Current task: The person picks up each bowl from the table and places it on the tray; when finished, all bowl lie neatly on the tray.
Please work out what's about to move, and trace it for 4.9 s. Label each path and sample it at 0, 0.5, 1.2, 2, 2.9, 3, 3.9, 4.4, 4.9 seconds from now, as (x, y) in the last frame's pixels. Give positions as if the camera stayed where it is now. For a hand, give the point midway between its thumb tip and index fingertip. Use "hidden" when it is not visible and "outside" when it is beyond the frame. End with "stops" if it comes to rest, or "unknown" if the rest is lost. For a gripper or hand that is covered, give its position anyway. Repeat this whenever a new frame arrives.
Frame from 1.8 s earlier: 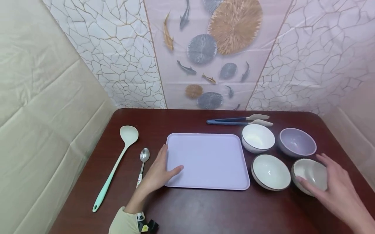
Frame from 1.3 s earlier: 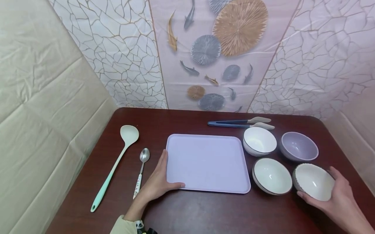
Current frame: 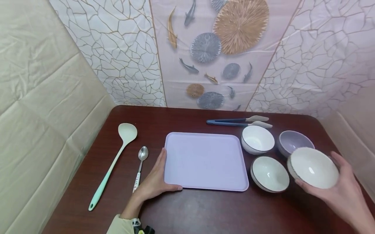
white bowl with scalloped rim: (313, 169) (210, 135) (186, 137) (183, 140) (187, 141) stops
right hand: (317, 165) (218, 132) (193, 133) (190, 137) (222, 131) (233, 131) (309, 144) (301, 146) (303, 145)

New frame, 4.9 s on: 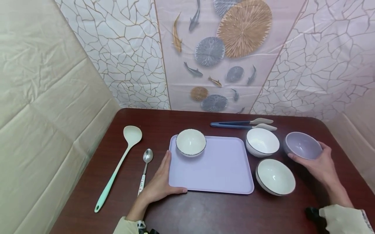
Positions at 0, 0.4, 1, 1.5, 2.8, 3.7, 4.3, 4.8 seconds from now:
purple bowl: (303, 147) (304, 145) (282, 128) (233, 122) (223, 141) stops
right hand: (308, 147) (310, 145) (287, 128) (240, 122) (228, 142) (229, 139) (263, 135) (303, 156)

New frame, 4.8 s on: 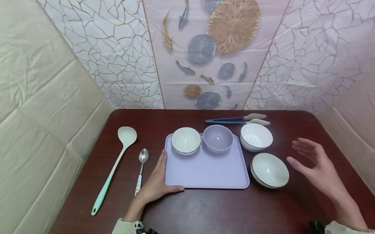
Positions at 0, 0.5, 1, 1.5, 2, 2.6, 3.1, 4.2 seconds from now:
pale green bowl with dark rim: (270, 171) (270, 171) (269, 171) (269, 171) (272, 167) (221, 163) (190, 167) (188, 172)
right hand: (295, 149) (280, 165) (273, 169) (272, 169) (274, 165) (225, 161) (195, 165) (193, 170)

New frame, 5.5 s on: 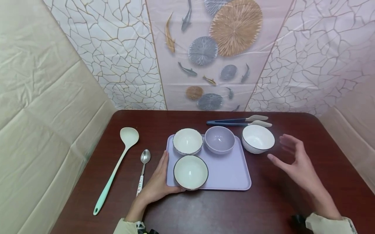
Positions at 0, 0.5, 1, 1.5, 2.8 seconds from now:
right hand: (277, 145) (280, 146) (268, 140) (263, 138) unknown

